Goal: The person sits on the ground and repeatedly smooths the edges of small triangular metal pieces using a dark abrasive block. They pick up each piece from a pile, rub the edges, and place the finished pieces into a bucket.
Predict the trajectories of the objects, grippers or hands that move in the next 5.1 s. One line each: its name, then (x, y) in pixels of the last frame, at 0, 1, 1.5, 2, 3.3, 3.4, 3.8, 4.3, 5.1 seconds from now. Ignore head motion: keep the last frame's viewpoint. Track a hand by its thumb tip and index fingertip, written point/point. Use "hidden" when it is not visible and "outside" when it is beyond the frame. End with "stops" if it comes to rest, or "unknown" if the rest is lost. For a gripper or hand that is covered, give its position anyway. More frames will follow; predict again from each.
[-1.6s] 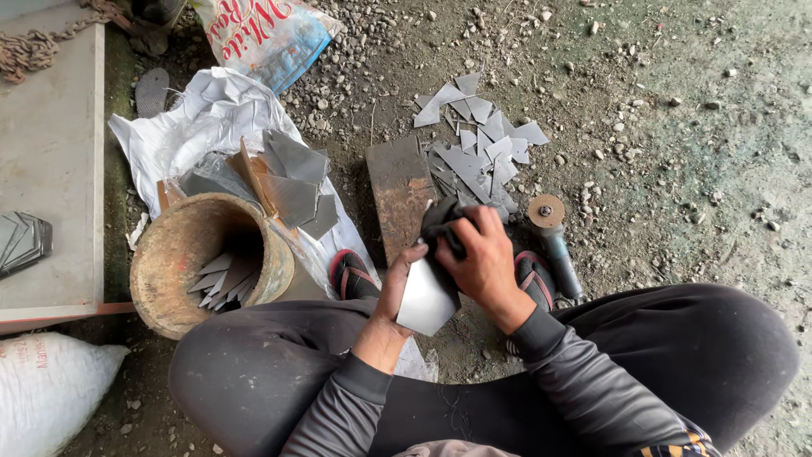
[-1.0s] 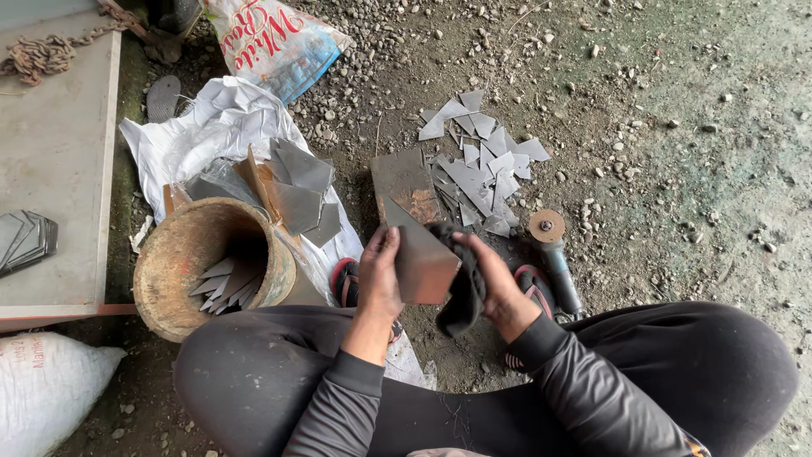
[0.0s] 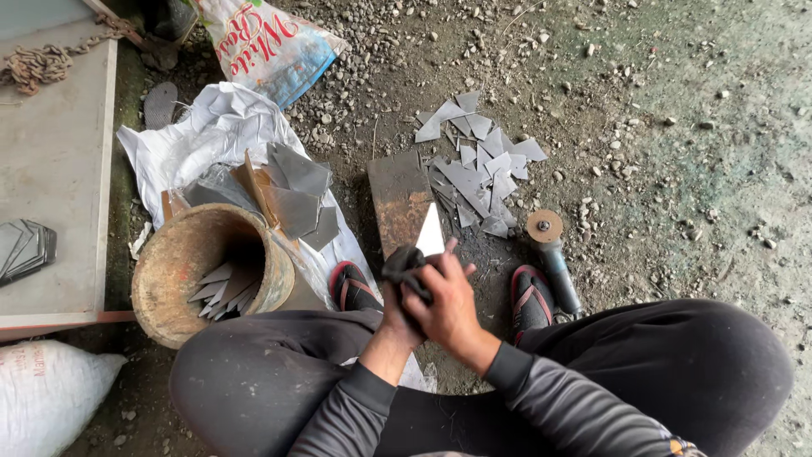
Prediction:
dark abrasive cloth pad: (405, 270) (411, 267) (414, 265) (456, 224) (507, 189) (525, 180) (527, 191) (519, 210) (516, 219)
pointed sheet metal piece: (430, 241) (394, 245) (391, 245) (438, 299) (448, 302) (436, 290) (269, 255) (181, 287) hidden
left hand: (390, 260)/(445, 249) (378, 262)/(403, 213) (373, 259)/(401, 210) (432, 274)/(463, 260) (430, 274)/(478, 270) (414, 267)/(463, 253) (234, 260)/(241, 245) (149, 298)/(149, 286) (230, 268)/(222, 261)
right hand: (406, 293)/(414, 276) (412, 288)/(422, 271) (415, 290)/(425, 275) (451, 239)/(467, 231) (503, 191)/(519, 191) (520, 180)/(533, 181) (522, 188)/(531, 188) (525, 203)/(536, 210) (513, 208)/(522, 217)

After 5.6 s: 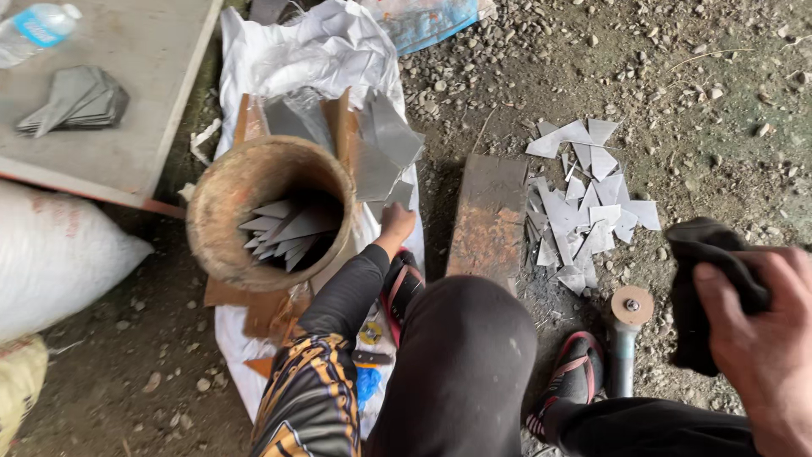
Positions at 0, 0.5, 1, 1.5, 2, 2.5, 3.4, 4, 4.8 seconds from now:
dark abrasive cloth pad: (705, 273) (641, 253) (627, 260) (624, 250) (660, 233) (661, 250) (685, 324) (535, 328) (498, 340)
pointed sheet metal piece: hidden hidden hidden (392, 155) (434, 98) (628, 193) (541, 305) (569, 286) (559, 296)
left hand: (414, 208)/(401, 206) (388, 163)/(344, 172) (408, 174)/(364, 158) (400, 181)/(381, 160) (432, 100)/(439, 95) (628, 206)/(650, 185) (487, 275)/(561, 272) (510, 282)/(573, 305) (512, 283)/(582, 293)
right hand: (701, 269)/(719, 276) (639, 255)/(652, 242) (625, 264)/(638, 252) (622, 255)/(634, 240) (670, 225)/(670, 228) (698, 232)/(684, 202) (725, 311)/(732, 277) (526, 346)/(539, 326) (497, 375)/(507, 348)

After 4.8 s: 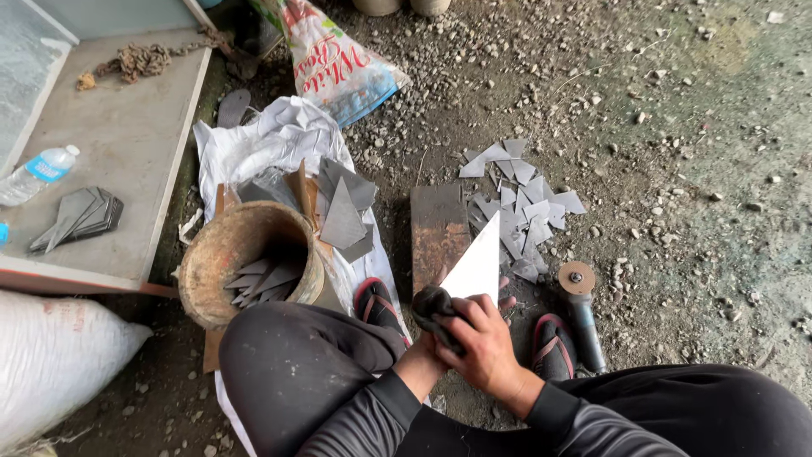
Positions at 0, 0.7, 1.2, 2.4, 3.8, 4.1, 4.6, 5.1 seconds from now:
dark abrasive cloth pad: (435, 314) (445, 306) (448, 299) (564, 223) (490, 266) (514, 247) (504, 260) (438, 330)
pointed sheet metal piece: (475, 273) (477, 269) (478, 268) (462, 284) (465, 280) (476, 306) (469, 306) (476, 278)
left hand: (440, 273)/(489, 266) (445, 286)/(492, 281) (442, 278)/(491, 276) (426, 271)/(482, 254) (434, 280)/(476, 269) (449, 289)/(496, 285) (444, 284)/(491, 274) (436, 282)/(488, 267)
right hand: (443, 344)/(441, 316) (446, 343)/(449, 318) (452, 319)/(459, 302) (556, 233)/(571, 234) (485, 286)/(496, 274) (511, 259)/(525, 250) (499, 275)/(508, 266) (439, 362)/(440, 336)

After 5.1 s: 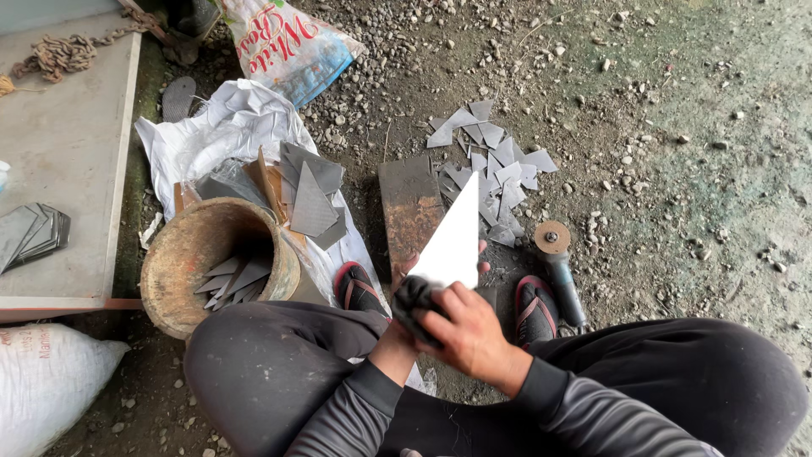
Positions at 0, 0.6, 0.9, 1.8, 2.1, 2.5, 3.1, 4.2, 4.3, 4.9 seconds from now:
dark abrasive cloth pad: (417, 305) (554, 175) (495, 249) (480, 299) (460, 254) (461, 236) (424, 282) (494, 212) (515, 193) (540, 185)
pointed sheet metal piece: (452, 248) (460, 285) (412, 251) (391, 230) (404, 237) (441, 254) (440, 236) (454, 295) stops
left hand: (410, 256)/(464, 234) (420, 262)/(487, 256) (394, 225)/(426, 211) (344, 227)/(402, 190) (360, 227)/(429, 202) (415, 245)/(458, 232) (407, 235)/(460, 222) (445, 268)/(482, 269) (448, 271)/(492, 274) (435, 277)/(487, 270)
right hand: (421, 337)/(419, 312) (553, 169)/(561, 169) (507, 221)/(495, 226) (465, 252)/(452, 257) (459, 282)/(456, 269) (458, 253)/(471, 240) (426, 302)/(436, 286) (489, 222)/(504, 219) (510, 204)/(526, 204) (529, 194)/(543, 196)

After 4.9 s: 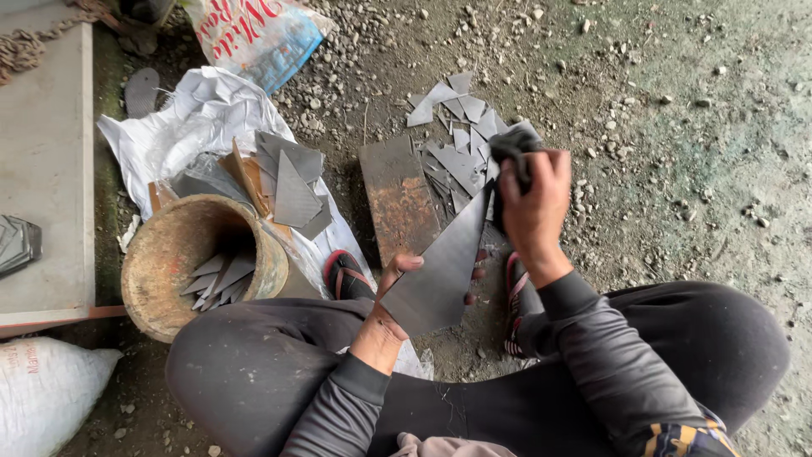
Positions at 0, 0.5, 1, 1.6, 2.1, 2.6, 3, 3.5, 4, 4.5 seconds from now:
dark abrasive cloth pad: (514, 152) (447, 205) (394, 273) (402, 270) (426, 226) (463, 205) (463, 214) (478, 227) (465, 217) (452, 206)
pointed sheet metal piece: (439, 273) (419, 253) (405, 223) (380, 237) (352, 209) (283, 194) (153, 238) (110, 284) hidden hidden
left hand: (415, 260)/(468, 246) (392, 239)/(429, 228) (372, 230)/(419, 207) (364, 225)/(393, 226) (343, 185)/(300, 186) (229, 184)/(271, 156) (62, 274)/(128, 194) (78, 316)/(92, 278) (190, 287)/(176, 265) (292, 201)/(299, 203)
right hand: (504, 163)/(519, 163) (441, 217)/(455, 208) (399, 298)/(407, 280) (406, 295)/(414, 278) (429, 250)/(429, 228) (464, 215)/(471, 199) (459, 219)/(466, 206) (475, 228)/(482, 214) (464, 219)/(470, 206) (450, 211)/(456, 198)

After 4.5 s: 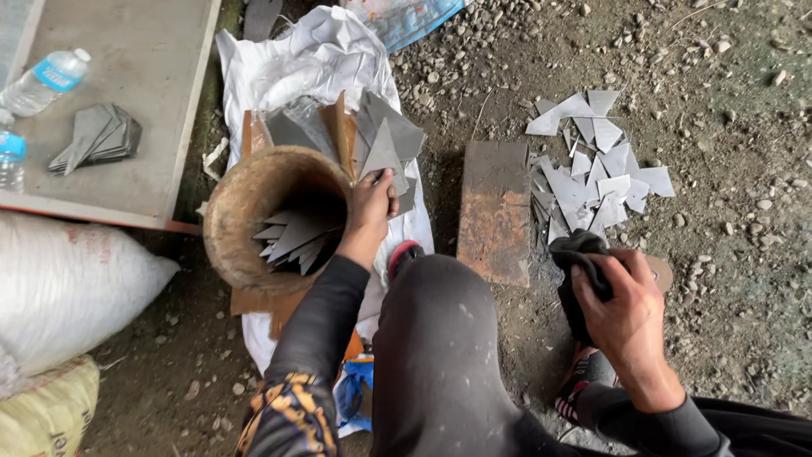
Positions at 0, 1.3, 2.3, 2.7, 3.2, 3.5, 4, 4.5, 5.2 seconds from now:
dark abrasive cloth pad: (579, 267) (619, 234) (487, 334) (483, 331) (528, 321) (572, 295) (592, 283) (517, 334) (571, 287)
pointed sheet metal piece: (383, 159) (405, 100) (532, 279) (534, 278) (564, 296) (549, 341) (539, 365) (512, 285) (539, 323)
left hand: (388, 173)/(393, 176) (383, 91)/(377, 92) (490, 281)/(555, 279) (503, 282)/(562, 284) (516, 281)/(588, 298) (532, 290)/(586, 312) (533, 318)/(587, 334) (473, 270)/(549, 250) (511, 301)/(563, 293)
right hand: (575, 272)/(587, 260) (614, 239)/(631, 227) (497, 342)/(507, 324) (496, 338)/(508, 322) (536, 329)/(551, 314) (569, 305)/(584, 291) (593, 301)/(612, 287) (534, 356)/(543, 337) (577, 305)/(597, 287)

